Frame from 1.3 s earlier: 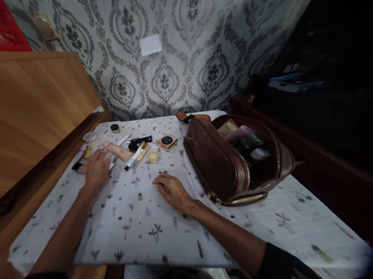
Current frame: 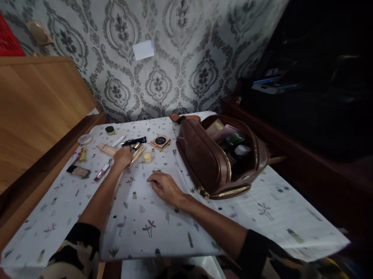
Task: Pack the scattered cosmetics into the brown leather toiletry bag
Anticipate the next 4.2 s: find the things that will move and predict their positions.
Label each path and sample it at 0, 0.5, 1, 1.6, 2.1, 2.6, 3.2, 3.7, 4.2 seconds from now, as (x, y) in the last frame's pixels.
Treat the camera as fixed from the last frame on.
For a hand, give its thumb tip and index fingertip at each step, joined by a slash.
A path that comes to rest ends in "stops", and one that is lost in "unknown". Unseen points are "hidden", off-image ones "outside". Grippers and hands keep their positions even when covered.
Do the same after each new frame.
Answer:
black and gold cosmetic tube: (135, 146) (134, 146) (136, 169) (136, 188) (141, 186) (150, 180) (164, 163) (161, 169) (157, 167)
left hand: (133, 149)/(131, 152) (128, 149)/(127, 149) (128, 168)/(130, 168) (136, 191)/(135, 179) (145, 189)/(143, 183) (141, 164)/(143, 171) (154, 161)/(155, 162) (156, 162)/(155, 169) (151, 159)/(153, 167)
right hand: (153, 183)/(146, 184) (153, 183)/(146, 184) (153, 182)/(145, 183) (154, 180)/(147, 180) (143, 187)/(141, 185) (150, 172)/(150, 183) (158, 166)/(157, 166) (166, 157)/(169, 168) (163, 159)/(163, 165)

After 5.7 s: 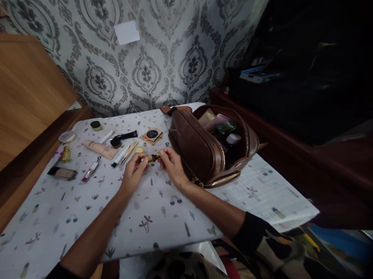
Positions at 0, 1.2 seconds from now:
black and gold cosmetic tube: (153, 157) (246, 136)
left hand: (147, 158)/(148, 159) (224, 178)/(240, 170)
right hand: (159, 150)/(160, 156) (246, 139)/(242, 136)

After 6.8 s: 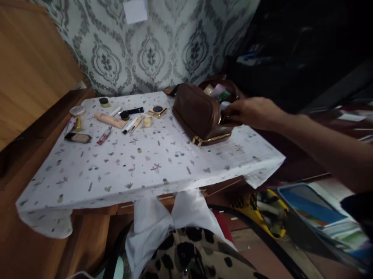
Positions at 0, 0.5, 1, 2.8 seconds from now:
right hand: (227, 115)/(226, 112) (235, 112)/(232, 113) (235, 113)/(235, 115) (255, 124)/(234, 124)

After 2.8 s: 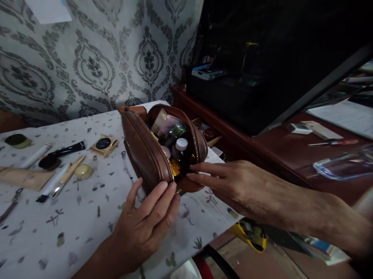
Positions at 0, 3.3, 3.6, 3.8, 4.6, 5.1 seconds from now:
shiny gold lipstick: hidden hidden hidden outside outside (16, 229)
brown leather toiletry bag: (164, 149) (160, 157) stops
right hand: (214, 180)/(190, 178) (69, 239)/(65, 235) (72, 236)/(66, 235) (74, 232)/(65, 237) (69, 236)/(62, 242) (69, 236)/(62, 243)

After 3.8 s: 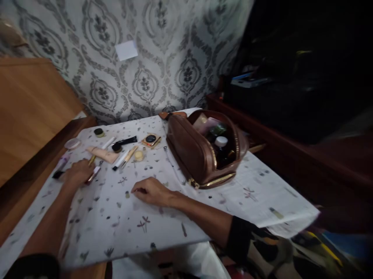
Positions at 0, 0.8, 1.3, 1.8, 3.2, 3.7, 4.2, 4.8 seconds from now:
shiny gold lipstick: (91, 160) (95, 170) (105, 183) (113, 196) (145, 164) stops
left hand: (94, 163)/(90, 169) (96, 173)/(97, 168) (102, 180)/(102, 177) (116, 200)/(115, 197) (142, 170)/(141, 163) (137, 168)/(139, 168) (140, 168)/(139, 163) (140, 168)/(138, 164)
right hand: (137, 194)/(131, 195) (135, 194)/(131, 197) (135, 194)/(131, 197) (131, 198)/(126, 191) (152, 155)/(152, 163) (148, 158)/(153, 166) (150, 156)/(154, 163) (147, 160)/(149, 164)

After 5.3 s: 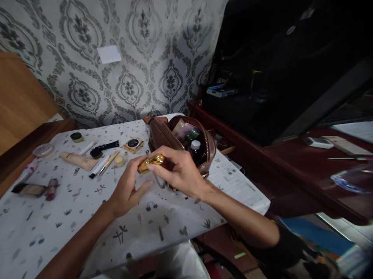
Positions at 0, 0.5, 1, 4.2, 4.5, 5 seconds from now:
shiny gold lipstick: (151, 162) (186, 163) (183, 176) (199, 136) (203, 131) (191, 145)
brown leather toiletry bag: (183, 144) (183, 148) (181, 149) (180, 150) stops
left hand: (151, 179)/(149, 156) (184, 177)/(185, 146) (180, 188)/(180, 160) (171, 180)/(178, 166) (170, 178)/(178, 165) (169, 179)/(177, 168)
right hand: (147, 164)/(148, 165) (186, 161)/(186, 162) (180, 184)/(177, 179) (191, 134)/(195, 131) (195, 139)/(191, 119) (189, 148)/(189, 146)

